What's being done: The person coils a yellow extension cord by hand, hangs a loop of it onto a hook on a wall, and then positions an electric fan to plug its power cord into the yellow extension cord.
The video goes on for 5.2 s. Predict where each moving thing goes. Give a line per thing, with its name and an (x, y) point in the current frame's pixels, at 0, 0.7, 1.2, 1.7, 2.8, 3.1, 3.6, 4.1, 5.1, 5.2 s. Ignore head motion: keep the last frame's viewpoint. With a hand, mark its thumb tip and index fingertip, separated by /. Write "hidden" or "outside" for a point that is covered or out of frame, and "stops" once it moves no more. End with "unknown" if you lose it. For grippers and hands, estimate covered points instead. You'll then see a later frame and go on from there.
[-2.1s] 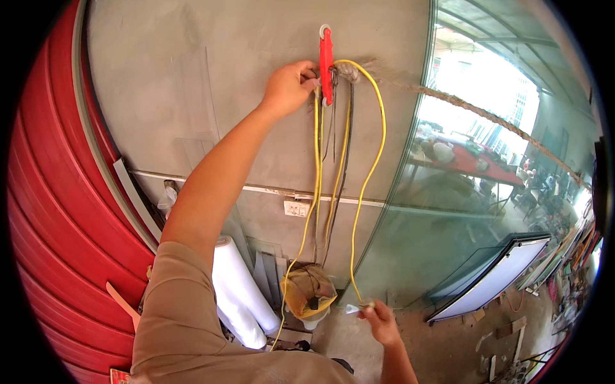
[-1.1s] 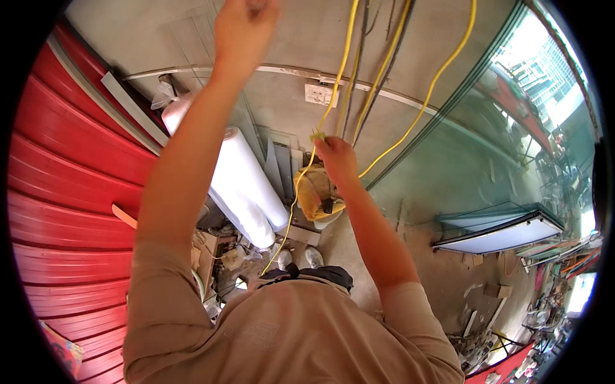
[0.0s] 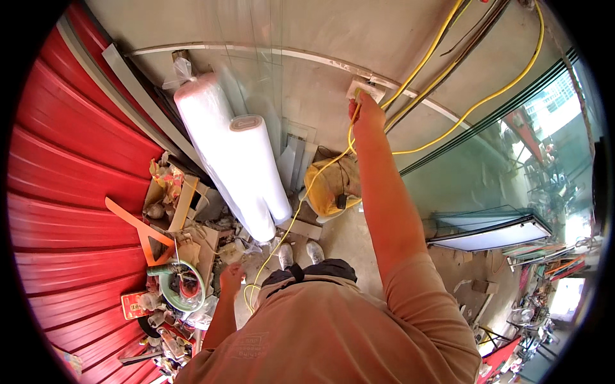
yellow extension cord: (404, 152) (359, 148) (359, 148) (359, 148) hidden hidden hidden hidden hidden hidden
left hand: (241, 270)/(240, 266) (248, 285)/(250, 284) (451, 233)/(463, 240) (506, 247)/(509, 253) (543, 286)/(543, 289) (545, 291)/(545, 293) (547, 300)/(547, 301) (546, 307)/(546, 308) (532, 299)/(532, 299) (529, 299)/(528, 299)
right hand: (363, 92)/(360, 98) (338, 277)/(342, 276) (421, 301)/(422, 294) (475, 295)/(485, 290) (530, 306)/(533, 306) (537, 306)/(539, 307) (540, 314)/(541, 315) (542, 318)/(543, 319) (529, 329)/(527, 329) (528, 330)/(527, 331)

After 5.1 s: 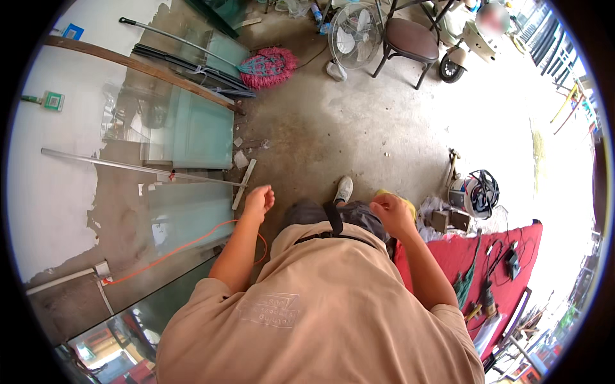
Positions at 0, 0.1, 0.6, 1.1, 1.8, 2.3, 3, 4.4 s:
left hand: (267, 186)/(270, 188) (273, 191)/(276, 193) (307, 134)/(305, 140) (332, 114)/(319, 117) (335, 124)/(322, 126) (328, 119)/(327, 119) (318, 117)/(319, 116) (338, 109)/(334, 109)
right hand: (373, 207)/(375, 203) (385, 186)/(386, 184) (396, 136)/(399, 137) (397, 93)/(398, 98) (404, 108)/(405, 114) (394, 109)/(395, 115) (388, 107)/(389, 113) (373, 91)/(374, 95)

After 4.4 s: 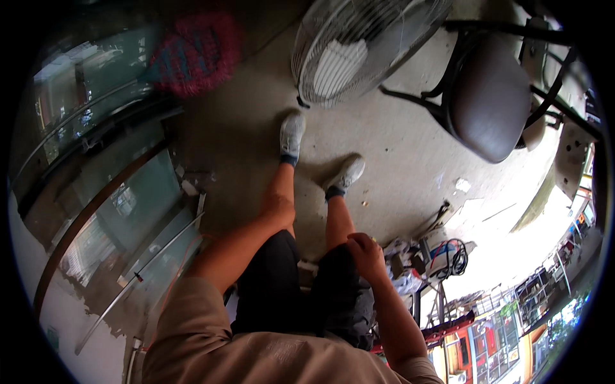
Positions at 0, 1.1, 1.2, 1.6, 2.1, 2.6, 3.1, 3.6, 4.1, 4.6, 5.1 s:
metal floor fan: (365, 43) (366, 49) (365, 45) (374, 52) (383, 58) (378, 57) (381, 62) (383, 61) (322, 54) (444, 237) (469, 328)
black fan power cord with plug: (274, 38) (274, 38) (274, 38) (274, 38) (274, 38) (272, 47) (283, 52) (238, 31) (84, 108) hidden (593, 222)
left hand: (298, 204)/(295, 189) (276, 198)/(273, 183) (273, 192)/(268, 175) (247, 171)/(243, 162) (216, 159)/(217, 152) (207, 62)/(204, 64) (217, 50)/(217, 54) (171, 56)/(177, 55) (76, 105)/(79, 97) unknown
right hand: (352, 241)/(353, 237) (334, 23)/(337, 7) (332, 24)/(334, 8) outside outside outside (361, 3)/outside (343, 11)/(355, 5) (338, 100)/(342, 100) outside (487, 377)/(481, 380)

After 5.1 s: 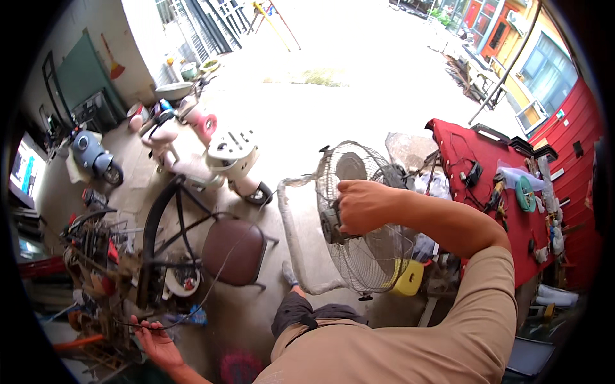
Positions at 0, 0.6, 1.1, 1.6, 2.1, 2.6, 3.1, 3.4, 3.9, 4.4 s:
metal floor fan: (363, 226) (411, 116) (417, 80) (437, 66) (461, 80) (488, 88) (508, 97) (517, 104) (525, 111) (525, 117)
black fan power cord with plug: (197, 307) (285, 123) (313, 103) (361, 67) (407, 61) (452, 72) (478, 87) (498, 99) (508, 99) (522, 100)
left hand: (142, 329)/(131, 314) (192, 83)/(198, 81) (257, 52)/(261, 54) (354, 20)/(357, 23) (412, 35)/(413, 37) (459, 54)/(459, 57) (485, 75)/(485, 76) (501, 89)/(500, 91) (510, 85)/(509, 85) (524, 85)/(525, 85)
right hand: (347, 230)/(368, 220) (410, 98)/(419, 102) (423, 65)/(431, 72) (448, 60)/(453, 66) (478, 75)/(482, 77) (505, 87)/(507, 89) (520, 99)/(522, 102) (528, 106)/(530, 109) (533, 113)/(534, 117) (532, 118)/(533, 122)

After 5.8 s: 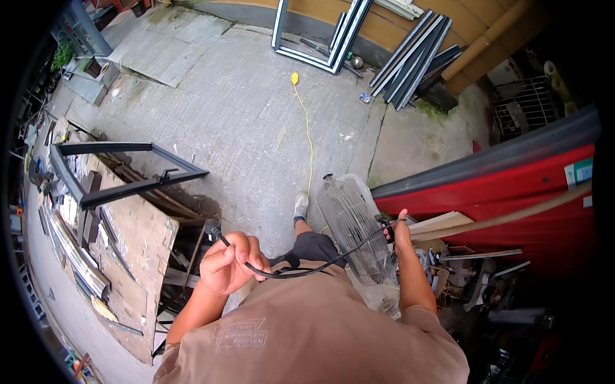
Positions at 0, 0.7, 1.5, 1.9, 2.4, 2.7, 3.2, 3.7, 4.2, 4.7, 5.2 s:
yellow extension cord: (304, 108) (304, 108) (304, 108) (304, 108) (304, 108) (304, 108) (304, 108) (304, 108) (304, 108) (304, 108) (293, 96)
metal floor fan: (354, 230) (343, 107) (327, 77) (341, 79) (345, 82) stops
black fan power cord with plug: (288, 276) (298, 45) (321, 46) (337, 55) (351, 58) (359, 63) (356, 58) (358, 124) (302, 81) (286, 89) (287, 84)
left hand: (226, 247)/(237, 260) (270, 37)/(272, 40) (289, 34)/(292, 36) (309, 43)/(312, 45) (326, 44)/(330, 48) (334, 50)/(337, 53) (332, 49)/(335, 52) (327, 76)/(328, 80) (289, 72)/(289, 74) (278, 88)/(279, 90) (283, 83)/(285, 85)
right hand: (404, 209)/(385, 227) (373, 112)/(361, 122) (351, 78)/(340, 87) (374, 77)/(363, 85) (371, 79)/(368, 87) (369, 83)/(366, 90) (376, 86)/(369, 92) (391, 151)/(394, 155) (324, 104)/(327, 107) (291, 90)/(300, 90) (303, 97)/(302, 101)

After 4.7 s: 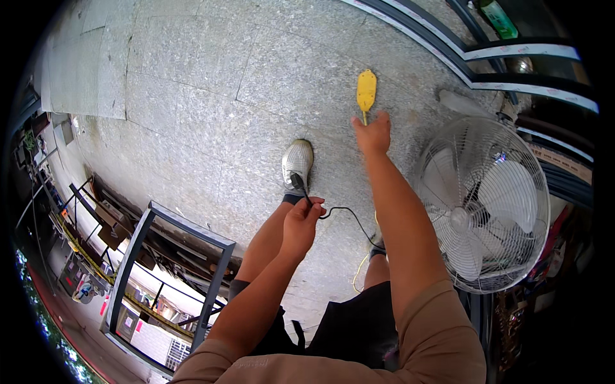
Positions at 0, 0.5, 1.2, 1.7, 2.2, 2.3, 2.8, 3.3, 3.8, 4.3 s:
yellow extension cord: (366, 94) (360, 94) (354, 82) stops
black fan power cord with plug: (341, 208) (343, 205) (339, 196) (309, 150) (325, 132) (324, 130) (327, 130) (330, 134) (328, 132) (332, 128)
left hand: (319, 206)/(323, 203) (334, 196)/(340, 193) (332, 185)/(336, 174) (300, 171)/(294, 154) (315, 169)/(315, 161) (314, 168)/(316, 160) (316, 166)/(318, 158) (317, 166)/(320, 158) (316, 165)/(319, 159) (326, 171)/(330, 166)
right hand: (358, 120)/(381, 116) (384, 116)/(381, 121) (330, 159)/(323, 152) (335, 108)/(337, 114) (358, 81)/(355, 89) (357, 82)/(355, 90) (358, 77)/(357, 88) (359, 76)/(360, 85) (357, 83)/(364, 97) (360, 81)/(372, 94)

